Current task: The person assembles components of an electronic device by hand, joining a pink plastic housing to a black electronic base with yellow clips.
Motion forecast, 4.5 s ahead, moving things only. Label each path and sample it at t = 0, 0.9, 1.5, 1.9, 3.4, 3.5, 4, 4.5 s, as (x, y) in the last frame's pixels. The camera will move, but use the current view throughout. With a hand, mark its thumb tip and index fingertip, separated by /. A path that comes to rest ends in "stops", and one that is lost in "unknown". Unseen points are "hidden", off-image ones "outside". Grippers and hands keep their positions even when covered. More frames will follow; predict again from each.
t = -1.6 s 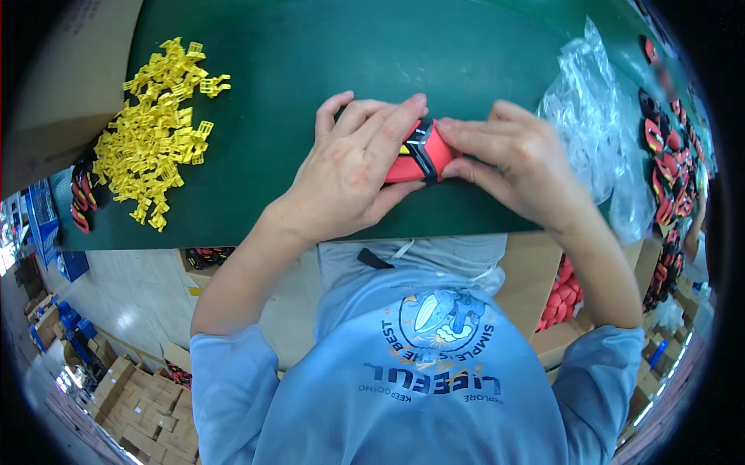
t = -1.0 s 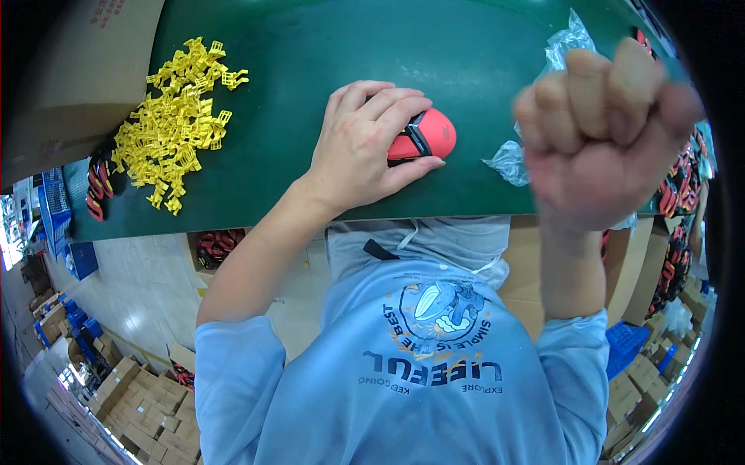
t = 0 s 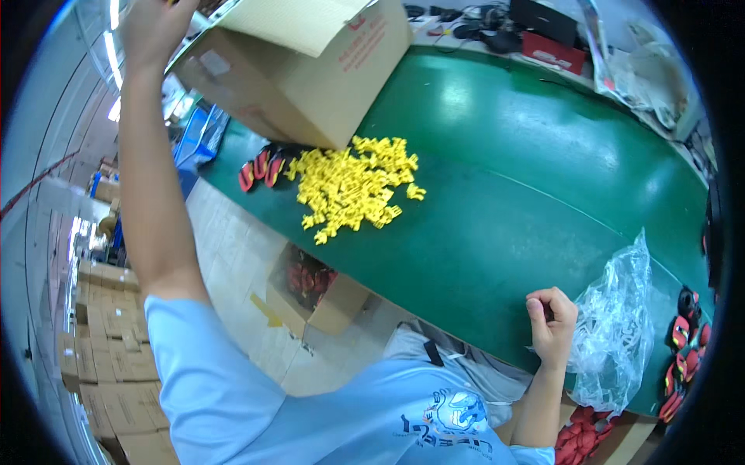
black and pink device base: hidden (677, 349) (666, 334) (575, 338) (512, 295) (519, 293) (514, 284) (508, 297)
pink plastic housing cap: hidden hidden hidden hidden (564, 319) (555, 310) (506, 338) (529, 303)
left hand: outside (477, 278)/(485, 267) (478, 279)/(489, 267) (548, 335)/(597, 289) (502, 312)/(527, 270) (513, 318)/(528, 281) (497, 353)/(509, 318) (499, 313)/(526, 276)
right hand: (531, 299)/(533, 303) (665, 359)/(689, 340) (655, 357)/(674, 346) (585, 371)/(613, 362) (578, 331)/(576, 316) (565, 323)/(564, 308) (507, 360)/(521, 337) (524, 316)/(540, 286)

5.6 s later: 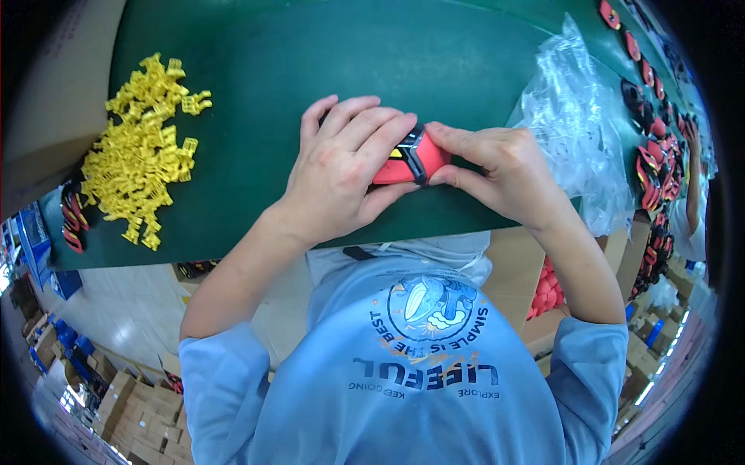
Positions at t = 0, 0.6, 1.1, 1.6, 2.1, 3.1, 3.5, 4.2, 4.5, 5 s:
black and pink device base: (400, 159) (399, 166) (213, 163) hidden hidden hidden hidden hidden hidden hidden
pink plastic housing cap: (434, 155) (396, 142) (307, 119) hidden hidden hidden hidden hidden hidden hidden
black and pink device base: hidden hidden hidden (683, 203) (639, 166) (404, 160) (414, 151) (473, 189) (381, 167) (356, 162)
left hand: (407, 185)/(413, 122) (423, 183)/(423, 123) (298, 214)/(269, 111) unknown
right hand: (441, 177)/(435, 131) (439, 137)/(434, 144) (544, 120)/(518, 159) (576, 222)/(579, 228) (629, 162)/(649, 149) (566, 257)/(574, 256) (524, 256)/(531, 256) (486, 214)/(486, 210) (411, 169)/(407, 131) (416, 188)/(404, 133)

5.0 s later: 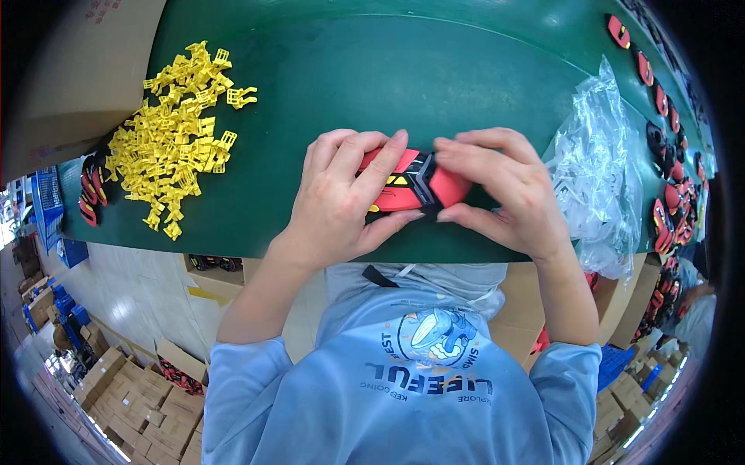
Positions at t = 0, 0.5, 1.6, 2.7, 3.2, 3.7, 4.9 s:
black and pink device base: (402, 181) (399, 183) (415, 188) (420, 194) hidden hidden hidden
pink plastic housing cap: (451, 184) (443, 185) (445, 183) (440, 178) (152, 51) hidden hidden
black and pink device base: (618, 31) (618, 31) (618, 31) (618, 31) (618, 31) (618, 31) outside
left hand: (402, 210)/(401, 134) (404, 212)/(405, 136) (424, 222)/(427, 147) (437, 205)/(445, 152) (202, 174)/(67, 91) unknown
right hand: (446, 211)/(442, 157) (444, 211)/(433, 160) (460, 205)/(452, 168) (460, 146)/(441, 162) (521, 172)/(503, 204) (498, 180)/(488, 209) (565, 262)/(564, 264)

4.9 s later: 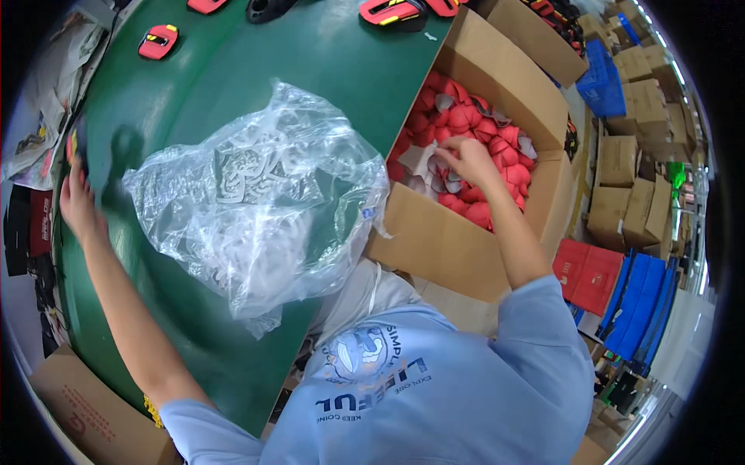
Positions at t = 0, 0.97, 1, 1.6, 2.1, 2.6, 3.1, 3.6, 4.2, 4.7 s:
black and pink device base: (73, 146) (212, 349) (217, 364) (238, 360) (239, 356) stops
pink plastic housing cap: hidden (477, 129) (459, 134) (226, 327) (238, 336) (243, 332) (243, 336) (243, 334) (245, 329) hidden
left hand: (73, 175)/(71, 176) (223, 355)/(195, 336) (228, 354)/(198, 336) (259, 349)/(211, 338) (269, 350)/(208, 340) (269, 346)/(217, 339) (267, 345)/(216, 339) (267, 345)/(216, 339) (268, 341)/(222, 330) (263, 339)/(223, 331)
right hand: (432, 147)/(437, 145) (484, 145)/(469, 126) (477, 155)/(463, 132) (234, 326)/(215, 314) (256, 340)/(220, 334) (267, 336)/(228, 331) (264, 340)/(224, 336) (266, 339)/(225, 335) (259, 327)/(234, 323) (182, 384)/(221, 378)

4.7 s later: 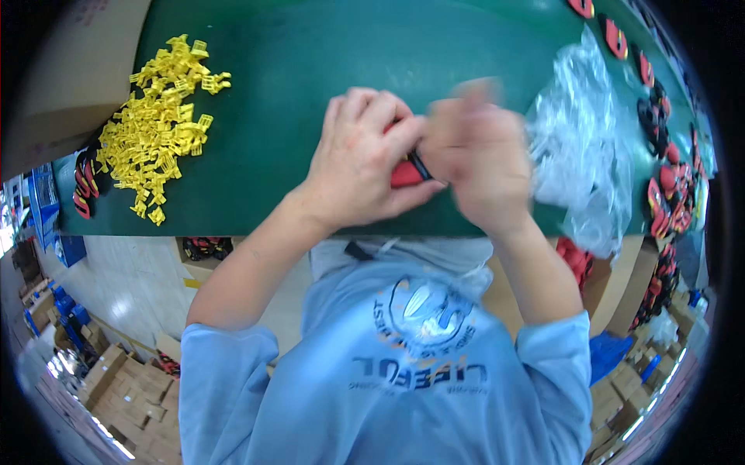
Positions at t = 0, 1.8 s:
black and pink device base: (581, 6) outside
left hand: (430, 185)/(432, 132) outside
right hand: (480, 105)/(460, 165) (599, 434)/(603, 430)

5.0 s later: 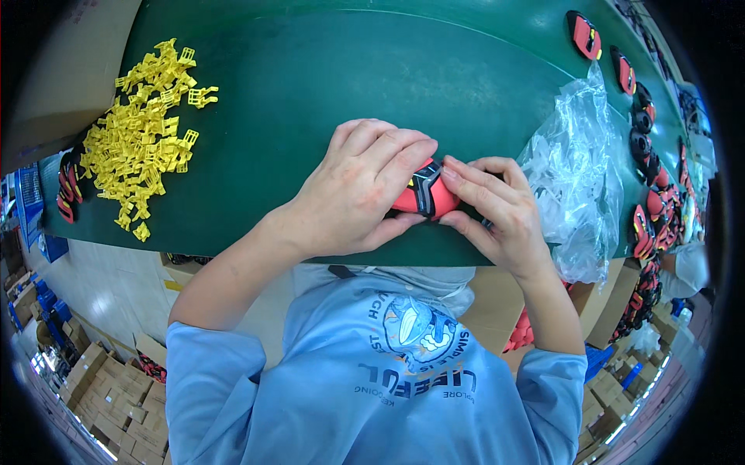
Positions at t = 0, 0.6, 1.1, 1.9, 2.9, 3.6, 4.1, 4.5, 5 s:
black and pink device base: (417, 192) (420, 189) (407, 185) (165, 178) hidden hidden hidden hidden hidden
pink plastic housing cap: (446, 194) (448, 187) (441, 185) (226, 100) hidden hidden hidden hidden hidden
black and pink device base: (584, 35) (584, 35) (584, 35) (584, 35) outside (426, 159) (409, 182) (424, 183) (420, 181)
pink plastic housing cap: hidden hidden hidden hidden hidden (581, 286) (448, 202) (458, 194) (449, 188)
left hand: (411, 214)/(433, 149) (412, 211)/(432, 141) (419, 207)/(440, 155) (221, 169)/(139, 88) outside (375, 178)/(413, 124) (409, 213)/(442, 144) (412, 206)/(439, 136) (410, 204)/(439, 137)
right hand: (442, 220)/(444, 175) (441, 212)/(451, 168) (533, 212)/(525, 205) (495, 172)/(479, 199) (541, 286)/(538, 286) (576, 287)/(579, 284) (448, 188)/(453, 177) (440, 211)/(455, 173) (439, 217)/(451, 166)

